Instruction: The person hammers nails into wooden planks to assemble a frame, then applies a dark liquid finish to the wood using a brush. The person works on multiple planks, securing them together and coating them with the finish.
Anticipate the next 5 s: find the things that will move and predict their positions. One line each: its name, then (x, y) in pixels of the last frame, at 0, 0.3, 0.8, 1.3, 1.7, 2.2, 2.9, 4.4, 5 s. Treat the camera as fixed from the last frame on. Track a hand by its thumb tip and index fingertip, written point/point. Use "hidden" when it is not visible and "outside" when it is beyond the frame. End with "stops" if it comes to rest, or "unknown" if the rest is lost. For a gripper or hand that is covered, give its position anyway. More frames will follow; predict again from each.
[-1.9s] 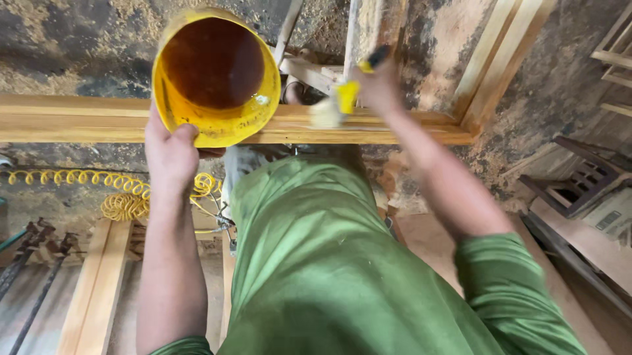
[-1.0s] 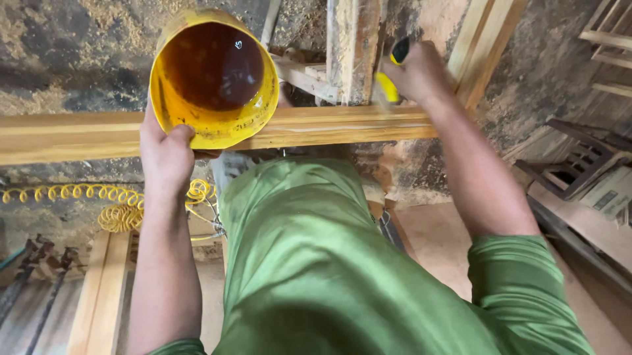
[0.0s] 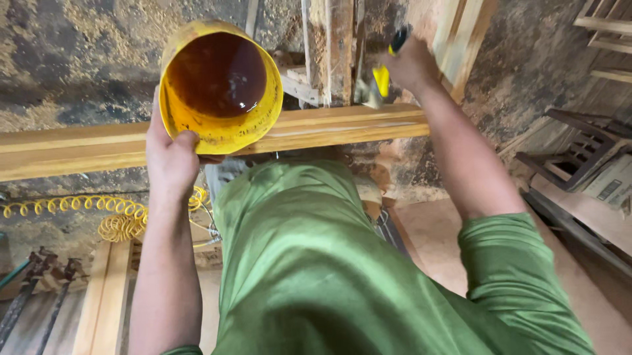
yellow plastic tub: (221, 89) (223, 91) (215, 96) (212, 104) (212, 107) (208, 102) (224, 102) (145, 85) (95, 77)
yellow-handled paintbrush: (382, 76) (408, 82) (417, 77) (420, 88) (426, 77) (383, 92) (415, 99) (337, 108) (335, 114)
left hand: (190, 135)/(175, 79) (193, 138)/(179, 84) (189, 145)/(166, 90) (184, 151)/(153, 101) (182, 154)/(153, 107) (178, 152)/(161, 99) (194, 149)/(168, 98) (113, 136)/(82, 83) (72, 131)/(42, 72)
right hand: (383, 55)/(392, 60) (396, 62)/(409, 71) (406, 60)/(424, 59) (407, 69)/(420, 76) (416, 59)/(426, 66) (387, 66)/(397, 61) (413, 78)/(419, 79) (338, 94)/(342, 101) (344, 87)/(351, 97)

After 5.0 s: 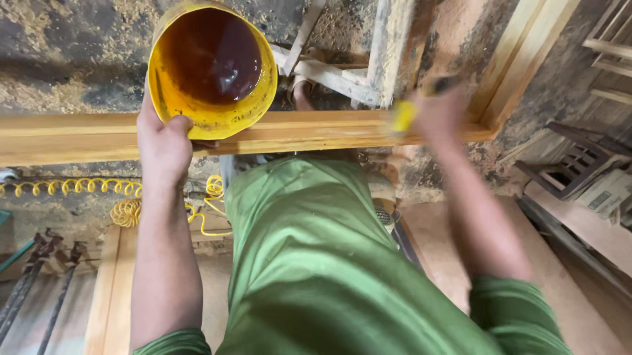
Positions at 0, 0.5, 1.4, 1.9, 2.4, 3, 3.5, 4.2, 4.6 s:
yellow plastic tub: (212, 69) (209, 72) (178, 66) (122, 48) (203, 41) (286, 78) (370, 127) (409, 181) (384, 197)
yellow-handled paintbrush: (405, 115) (428, 114) (338, 94) (406, 100) (329, 125) (394, 156) (510, 148) (553, 200) (433, 214)
left hand: (186, 119)/(169, 62) (182, 120)/(163, 62) (154, 110)/(144, 66) (104, 96)/(94, 55) (162, 85)/(163, 33) (250, 109)/(262, 77) (341, 159)/(347, 137) (380, 207)/(385, 171) (360, 225)/(343, 195)
right hand: (417, 91)/(423, 101) (438, 92)/(441, 97) (345, 67)/(372, 46) (408, 69)/(417, 69) (344, 129)/(350, 125) (409, 160)/(414, 161) (505, 158)/(501, 162) (576, 215)/(576, 208) (431, 217)/(438, 210)

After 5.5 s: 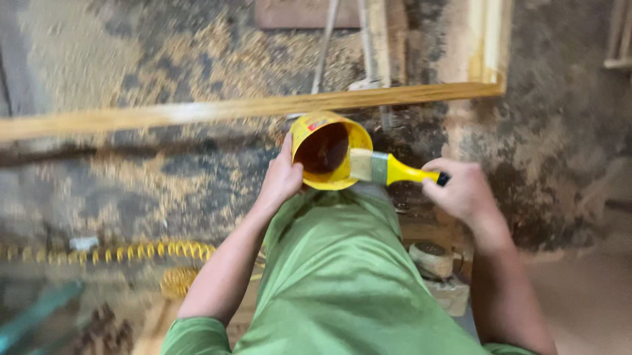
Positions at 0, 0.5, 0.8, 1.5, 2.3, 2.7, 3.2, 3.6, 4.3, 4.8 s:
yellow plastic tub: (330, 150) (363, 154) (346, 160) (310, 162) (294, 164) (271, 168) (235, 166) (230, 169) (217, 177) (210, 176)
yellow-handled paintbrush: (394, 170) (475, 146) (435, 135) (435, 137) (353, 139) (442, 141) (333, 141) (362, 129) (275, 145) (338, 134)
left hand: (296, 163)/(289, 126) (333, 166)/(342, 138) (325, 176)/(329, 158) (295, 187)/(295, 174) (281, 189)/(284, 179) (255, 192)/(256, 179) (217, 189)/(219, 171) (211, 189)/(215, 173) (201, 199)/(201, 178) (199, 201)/(200, 187)
right hand: (426, 183)/(427, 167) (470, 165)/(479, 160) (429, 153)/(438, 142) (427, 152)/(432, 149) (355, 156)/(357, 145) (421, 153)/(428, 143) (333, 162)/(336, 154) (354, 147)/(357, 142) (282, 163)/(285, 152) (329, 148)/(330, 143)

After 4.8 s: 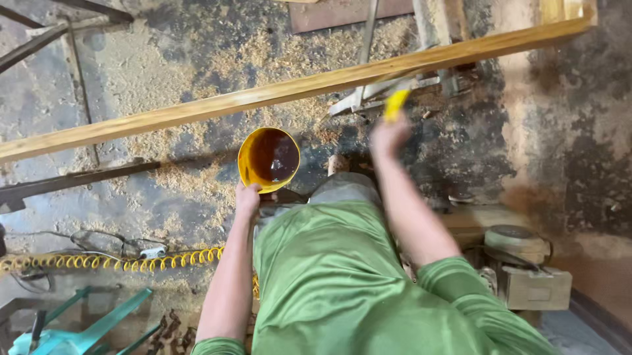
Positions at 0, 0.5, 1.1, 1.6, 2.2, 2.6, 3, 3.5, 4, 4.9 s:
yellow plastic tub: (269, 160) (236, 169) (202, 174) (193, 175) (196, 176) (200, 173) (212, 168) (204, 163) (138, 193) (113, 208)
yellow-handled paintbrush: (397, 101) (364, 114) (305, 121) (208, 150) (210, 185) (220, 180) (215, 174) (265, 130) (139, 161) (172, 149)
left hand: (261, 186)/(260, 173) (224, 193)/(222, 179) (190, 197)/(190, 181) (178, 197)/(178, 179) (176, 195)/(165, 170) (183, 192)/(166, 167) (190, 190)/(186, 167) (191, 189)/(195, 178) (126, 216)/(129, 201) (99, 231)/(102, 213)
right hand: (388, 117)/(389, 112) (358, 132)/(359, 127) (305, 141)/(305, 139) (226, 165)/(222, 154) (227, 201)/(230, 208) (229, 186)/(234, 194) (236, 189)/(233, 183) (271, 151)/(274, 135) (151, 182)/(152, 167) (177, 168)/(176, 161)

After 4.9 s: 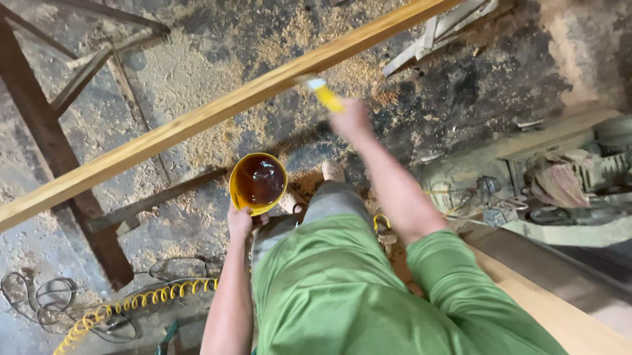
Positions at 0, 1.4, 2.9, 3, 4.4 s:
yellow plastic tub: (258, 183) (250, 189) (211, 203) (213, 204) (151, 245)
yellow-handled paintbrush: (325, 95) (295, 115) (287, 117) (308, 112) (198, 154)
left hand: (252, 210)/(248, 192) (252, 215)/(246, 206) (209, 232)/(201, 219) (210, 230)/(201, 217) (139, 272)/(134, 250)
right hand: (333, 113)/(328, 107) (304, 131)/(304, 129) (290, 131)/(287, 131) (300, 127)/(300, 124) (200, 168)/(201, 167)

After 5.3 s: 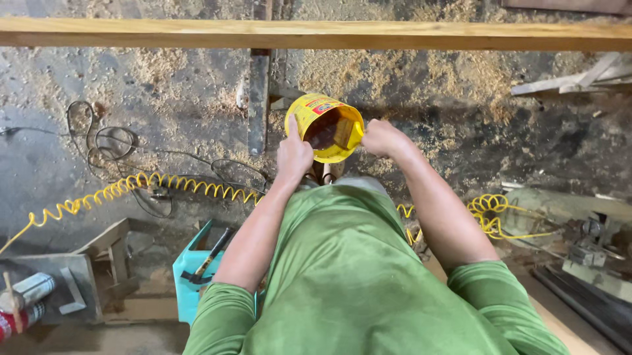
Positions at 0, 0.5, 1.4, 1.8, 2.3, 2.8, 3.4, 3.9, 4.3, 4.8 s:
yellow plastic tub: (324, 128) (323, 128) (248, 127) (242, 135) (212, 128) (166, 125) (186, 117) (159, 126) (132, 125) (116, 117)
yellow-handled paintbrush: (353, 135) (367, 131) (293, 78) (458, 83) (267, 70) (349, 78) (364, 77) (196, 68) (239, 64) (190, 60)
left hand: (301, 143)/(288, 113) (299, 151)/(302, 131) (229, 152)/(232, 132) (229, 157)/(231, 143) (197, 155)/(199, 142) (146, 150)/(147, 135) (172, 144)/(175, 131) (147, 151)/(150, 139) (112, 148)/(115, 132) (94, 136)/(89, 107)
right hand: (368, 138)/(372, 140) (389, 147)/(378, 132) (301, 101)/(301, 93) (443, 98)/(447, 91) (268, 93)/(269, 90) (321, 87)/(322, 82) (346, 90)/(349, 87) (197, 85)/(198, 79) (232, 76)/(232, 75) (195, 88)/(203, 92)

